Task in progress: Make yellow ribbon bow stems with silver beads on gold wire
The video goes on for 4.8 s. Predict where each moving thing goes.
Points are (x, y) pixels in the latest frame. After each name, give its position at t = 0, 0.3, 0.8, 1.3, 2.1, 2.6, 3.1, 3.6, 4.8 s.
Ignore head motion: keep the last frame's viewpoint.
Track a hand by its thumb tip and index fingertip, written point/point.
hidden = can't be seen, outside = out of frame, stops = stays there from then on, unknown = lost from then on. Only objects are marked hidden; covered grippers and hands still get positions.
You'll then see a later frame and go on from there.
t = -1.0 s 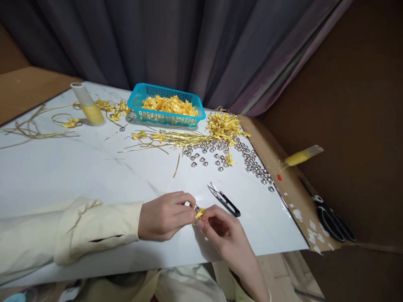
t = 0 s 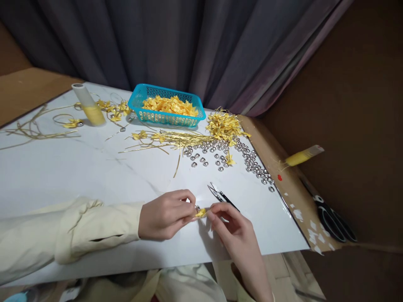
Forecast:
yellow ribbon bow with silver bead and gold wire: (201, 213) (200, 214) (203, 217) (202, 204) (200, 204) (199, 204) (199, 197) (196, 186) (201, 187)
left hand: (193, 215)/(192, 225) (193, 216)/(192, 227) (189, 214)/(190, 225) (189, 204)/(187, 214) (191, 201)/(191, 205) (195, 202)/(203, 202) (195, 195)/(200, 193) (189, 184)/(191, 187) (198, 194)/(192, 188)
right hand: (210, 213)/(209, 217) (206, 222)/(206, 221) (208, 221)/(210, 229) (210, 213)/(214, 215) (209, 209)/(207, 210) (221, 199)/(217, 192) (215, 203)/(223, 182) (202, 206)/(196, 210) (196, 197)/(192, 207)

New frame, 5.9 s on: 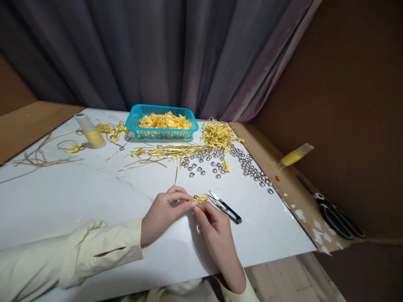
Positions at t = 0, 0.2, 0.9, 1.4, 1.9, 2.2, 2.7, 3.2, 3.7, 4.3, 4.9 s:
yellow ribbon bow with silver bead and gold wire: (200, 199) (200, 198) (201, 198) (199, 200) (200, 202) (199, 204) (196, 206) (197, 207) (199, 209) stops
left hand: (195, 203)/(196, 206) (195, 204)/(196, 207) (197, 203)/(197, 207) (196, 203)/(196, 207) (196, 205)/(197, 209) (196, 205)/(197, 210) (194, 207)/(197, 213) (195, 208)/(197, 213) (199, 211)/(199, 217) (197, 212)/(198, 218) (200, 213)/(199, 218)
right hand: (196, 206)/(195, 219) (196, 207)/(195, 219) (196, 207)/(197, 220) (205, 209)/(211, 211) (208, 214)/(202, 214) (207, 213)/(200, 212) (207, 208)/(197, 209) (207, 208)/(202, 213) (212, 207)/(204, 213) (209, 212)/(203, 218) (210, 212)/(208, 213)

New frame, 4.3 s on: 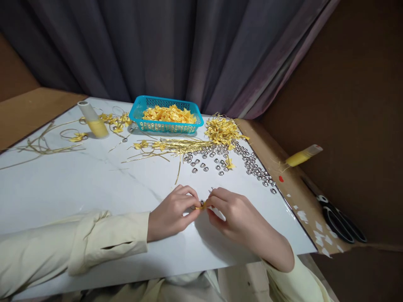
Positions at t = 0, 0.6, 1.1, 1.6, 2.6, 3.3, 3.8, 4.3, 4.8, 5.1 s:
right hand: (212, 208)/(206, 214) (213, 208)/(211, 209) (214, 209)/(211, 212) (213, 218)/(216, 216) (212, 217)/(210, 222) (211, 215)/(210, 209) (209, 216)/(212, 218) (209, 219)/(205, 220) (212, 218)/(206, 219) (211, 214)/(208, 211)

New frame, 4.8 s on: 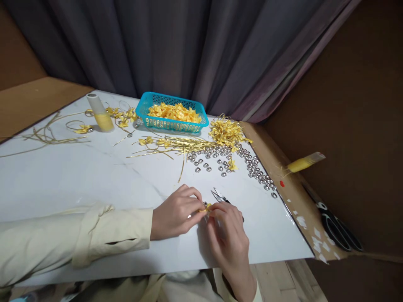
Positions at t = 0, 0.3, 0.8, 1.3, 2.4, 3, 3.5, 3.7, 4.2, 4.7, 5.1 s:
yellow ribbon bow with silver bead and gold wire: (207, 207) (207, 208) (206, 209) (207, 209) (206, 210) (205, 210) (205, 211) (205, 212) (206, 215) (210, 216) (211, 216)
left hand: (206, 209)/(204, 216) (207, 210)/(204, 216) (207, 210)/(204, 216) (205, 209)/(203, 217) (206, 212)/(203, 217) (204, 211)/(202, 218) (204, 211)/(202, 218) (206, 213)/(202, 220) (206, 214)/(202, 218) (209, 218)/(207, 220) (210, 218)/(205, 223)
right hand: (215, 218)/(209, 218) (214, 214)/(211, 211) (214, 214)/(214, 219) (212, 218)/(205, 220) (213, 215)/(206, 212) (215, 208)/(209, 214) (215, 212)/(209, 218) (214, 214)/(211, 225) (215, 214)/(212, 223) (219, 217)/(218, 230) (219, 220)/(218, 232)

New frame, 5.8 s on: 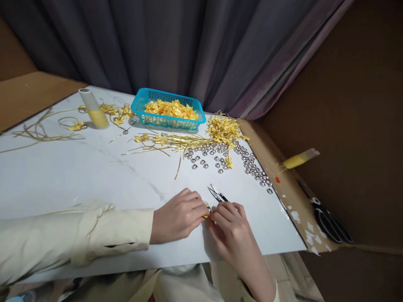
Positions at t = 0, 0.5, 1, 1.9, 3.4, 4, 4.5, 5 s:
right hand: (214, 219)/(210, 228) (215, 218)/(212, 229) (216, 220)/(211, 230) (215, 223)/(210, 228) (216, 220)/(208, 227) (217, 222)/(212, 227) (215, 214)/(215, 218) (215, 213)/(216, 219)

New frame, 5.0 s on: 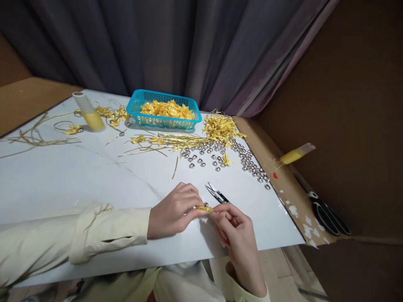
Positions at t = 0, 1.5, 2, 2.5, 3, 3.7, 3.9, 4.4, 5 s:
yellow ribbon bow with silver bead and gold wire: (206, 208) (205, 203) (205, 205) (205, 203) (205, 206) (200, 213) (200, 213) (199, 214) (203, 218)
left hand: (206, 211)/(204, 214) (205, 204)/(205, 211) (208, 201)/(202, 213) (206, 201)/(200, 213) (206, 205)/(200, 214) (204, 213)/(197, 221) (204, 212)/(196, 221) (202, 212)/(203, 219) (205, 218)/(196, 225)
right hand: (212, 210)/(214, 216) (204, 212)/(212, 226) (204, 213)/(208, 225) (204, 217)/(210, 228) (204, 215)/(213, 206) (202, 204)/(202, 177) (206, 197)/(209, 177) (196, 205)/(211, 221) (217, 184)/(228, 205)

